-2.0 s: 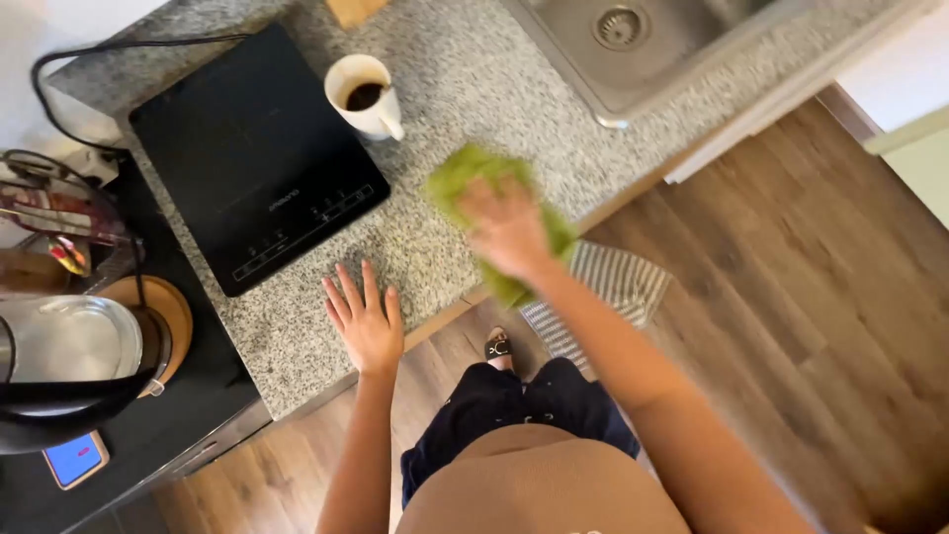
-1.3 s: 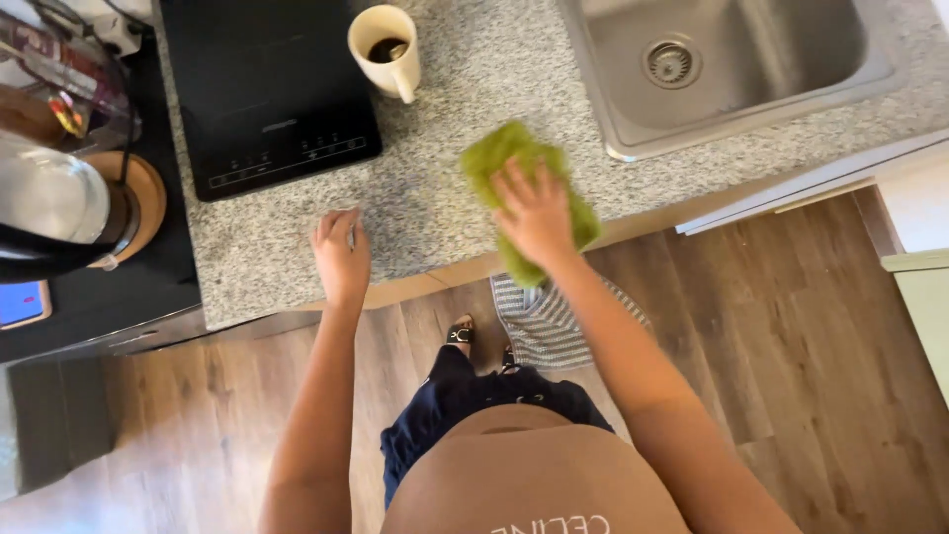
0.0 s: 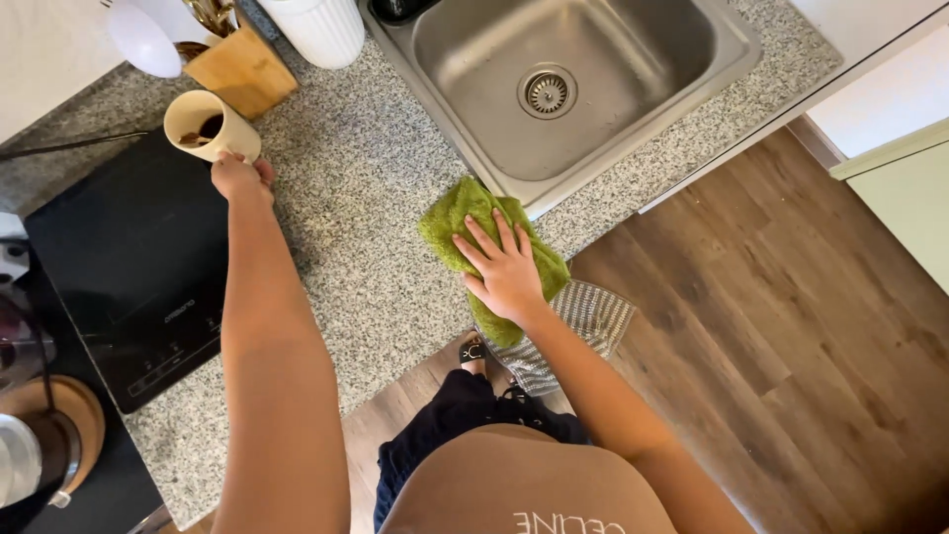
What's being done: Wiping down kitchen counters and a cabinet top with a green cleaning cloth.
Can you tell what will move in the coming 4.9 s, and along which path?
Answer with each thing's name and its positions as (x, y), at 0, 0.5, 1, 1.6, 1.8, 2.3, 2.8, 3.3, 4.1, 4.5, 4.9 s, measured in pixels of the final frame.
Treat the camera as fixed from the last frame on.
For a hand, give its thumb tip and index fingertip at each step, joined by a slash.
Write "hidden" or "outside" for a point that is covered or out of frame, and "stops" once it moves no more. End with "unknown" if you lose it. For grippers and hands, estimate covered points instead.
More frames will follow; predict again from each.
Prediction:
green cleaning cloth: (494, 257) (477, 249) (443, 274) (429, 307) (472, 250) (393, 335) (477, 280) (480, 277) (498, 263) (504, 259) (604, 191)
left hand: (218, 155)/(236, 157) (269, 190)/(273, 181) (293, 411)/(262, 397) (295, 409)/(263, 400) (292, 394)/(249, 377) (274, 404)/(243, 379) (275, 402)/(244, 379) (281, 401)/(249, 377) (281, 392)/(248, 373) (282, 392)/(249, 370) (299, 361)/(255, 360)
right hand: (462, 272)/(452, 236) (438, 259)/(435, 218) (408, 284)/(392, 258) (394, 329)/(379, 298) (428, 256)/(439, 212) (349, 349)/(347, 313) (433, 281)/(450, 237) (448, 298)/(437, 253) (461, 277)/(467, 232) (465, 276)/(470, 229) (570, 206)/(558, 181)

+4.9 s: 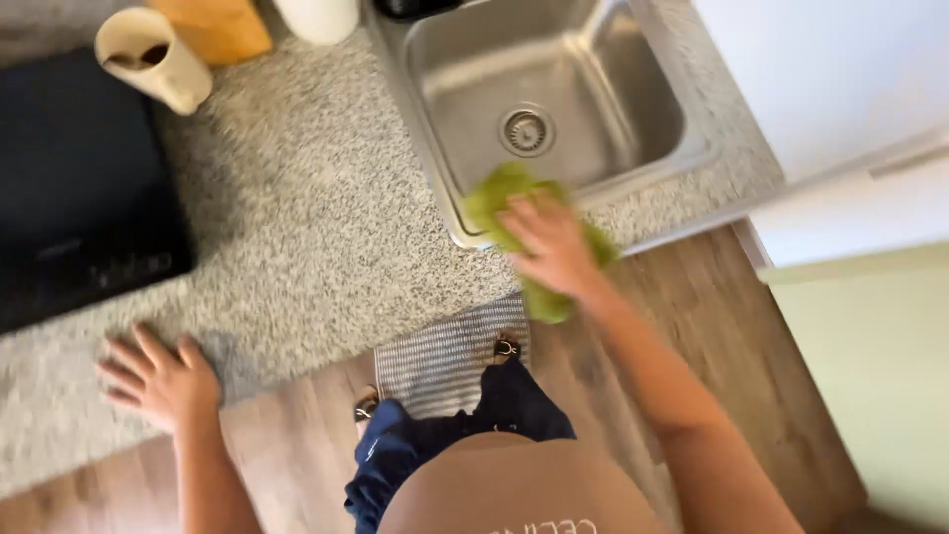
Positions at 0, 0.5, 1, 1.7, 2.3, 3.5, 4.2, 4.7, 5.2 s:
green cleaning cloth: (538, 239) (502, 269) (363, 125) (534, 239) (671, 189) (720, 88) (748, 144) (625, 214) (531, 253)
left hand: (183, 337)/(132, 325) (161, 347)/(123, 335) (164, 357)/(121, 342) (169, 350)/(120, 336) (324, 278)/(279, 270) (521, 218)/(491, 194) (516, 215)/(491, 193) (512, 219)/(492, 196) (393, 276)/(364, 254)
right hand: (505, 245)/(498, 218) (465, 288)/(467, 244) (316, 139)/(314, 101) (504, 268)/(493, 226) (641, 208)/(646, 170) (688, 84)/(696, 50) (710, 149)/(730, 108) (598, 257)/(584, 215) (499, 293)/(485, 249)

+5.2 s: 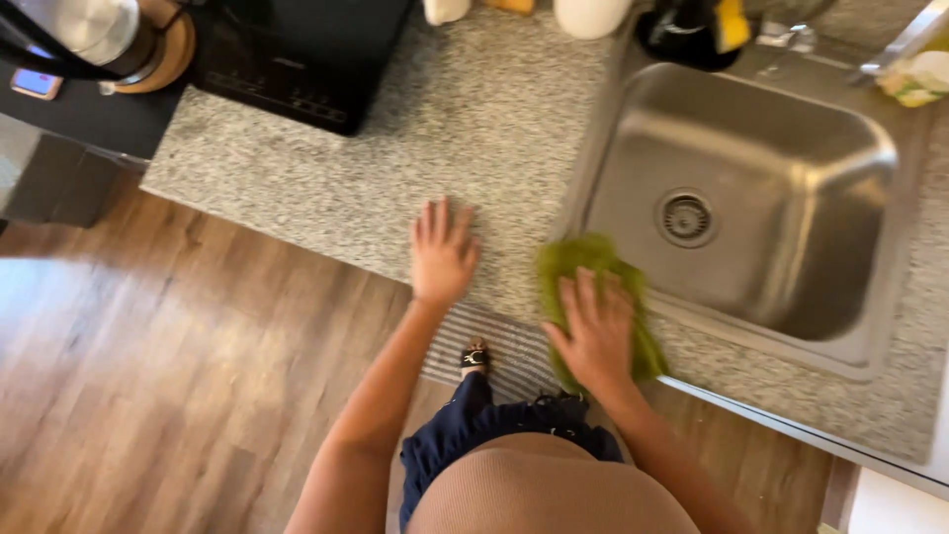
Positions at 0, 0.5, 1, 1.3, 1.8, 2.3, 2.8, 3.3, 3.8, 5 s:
green cleaning cloth: (598, 311) (524, 187) (539, 185) (485, 215) (525, 109) (410, 226) (481, 172) (385, 224) (190, 163) (181, 154)
left hand: (478, 240)/(471, 207) (454, 235)/(442, 199) (472, 240)/(460, 210) (380, 222)/(363, 190) (343, 200)/(323, 169) (346, 203)/(325, 169) (345, 200)/(322, 171) (423, 232)/(410, 197) (218, 159)/(195, 133) (198, 137)/(172, 117)
right hand: (545, 320)/(563, 278) (479, 181)/(501, 141) (497, 180)/(506, 156) (447, 211)/(442, 173) (484, 95)/(500, 57) (372, 240)/(363, 197) (445, 151)/(461, 120) (419, 183)/(424, 159) (434, 231)/(449, 200) (437, 229)/(451, 198)

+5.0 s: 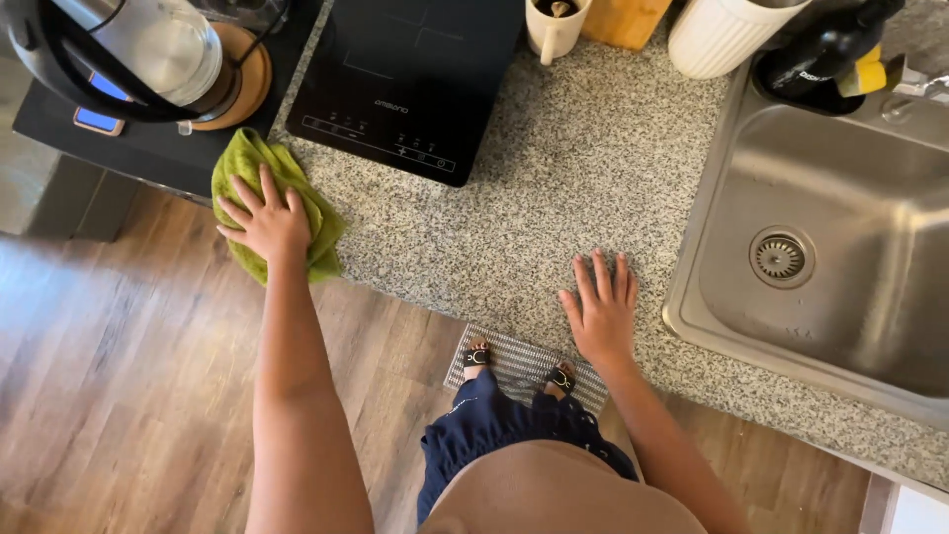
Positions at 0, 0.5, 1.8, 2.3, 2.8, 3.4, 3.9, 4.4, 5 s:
green cleaning cloth: (274, 206) (485, 273) (466, 265) (330, 217) (577, 291) (593, 152) (670, 145) (599, 276) (534, 185)
left hand: (293, 189)/(264, 167) (520, 285)/(513, 244) (498, 281)/(496, 241) (359, 202)/(331, 180) (568, 271)/(576, 238) (483, 247)/(460, 212) stops
right hand: (561, 291)/(576, 258) (557, 295)/(575, 256) (565, 301)/(580, 262) (569, 299)/(582, 263) (569, 297)/(587, 258) (548, 143)/(577, 111) (634, 134)/(660, 105) (557, 287)/(566, 243) (486, 189)/(497, 152)

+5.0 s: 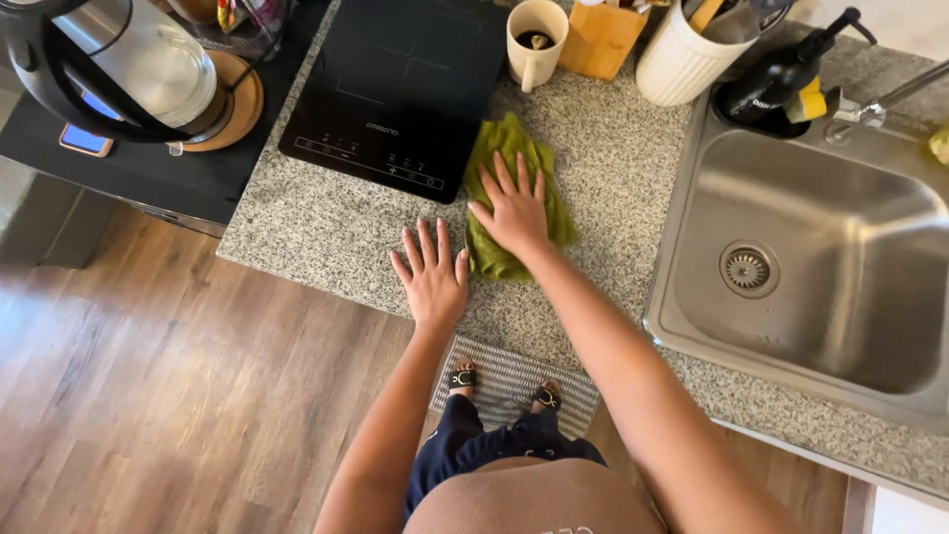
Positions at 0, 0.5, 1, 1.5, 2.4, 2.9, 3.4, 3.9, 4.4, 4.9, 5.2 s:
green cleaning cloth: (515, 197) (646, 194) (600, 316) (336, 251) (654, 292) (664, 234) (919, 432) outside (939, 482) outside outside
left hand: (467, 253)/(441, 222) (465, 251)/(439, 222) (376, 266)/(387, 241) (306, 285)/(306, 260) (576, 284)/(566, 246) (578, 288)/(573, 248) (581, 292)/(574, 254) (741, 387)/(751, 345) (768, 379)/(754, 341) outside outside
right hand: (470, 202)/(479, 167) (608, 185)/(635, 159) (560, 329)/(570, 284) (308, 286)/(289, 246) (612, 290)/(629, 251) (629, 233)/(649, 201) (865, 414)/(907, 388) outside (923, 493)/(927, 470) outside outside

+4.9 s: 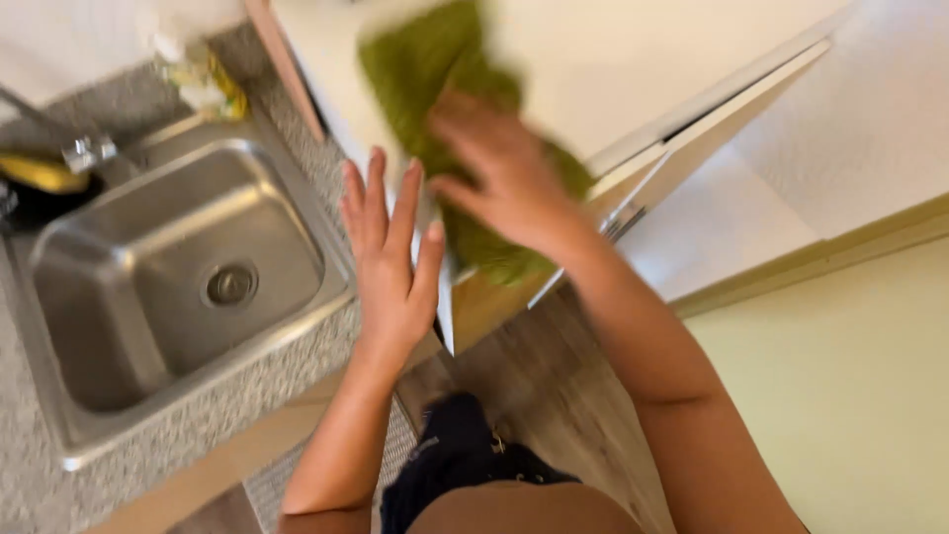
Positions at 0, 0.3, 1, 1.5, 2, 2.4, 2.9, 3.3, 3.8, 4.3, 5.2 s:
green cleaning cloth: (472, 136) (505, 134) (648, 22) outside (587, 56) outside (663, 55) outside (713, 35) outside outside
left hand: (435, 226)/(416, 166) (505, 165)/(476, 97) (540, 125)/(493, 88) (568, 81)/(518, 64) (548, 83)/(503, 67) (542, 91)/(503, 65) (554, 86)/(510, 64) (551, 80)/(508, 60) (553, 81)/(507, 62) (555, 87)/(513, 67) (558, 87)/(524, 51)
right hand: (437, 186)/(426, 119) (466, 160)/(441, 99) (604, 34)/outside outside (561, 85)/(519, 51) outside (637, 89)/(601, 46) outside (676, 78)/(649, 23) outside outside

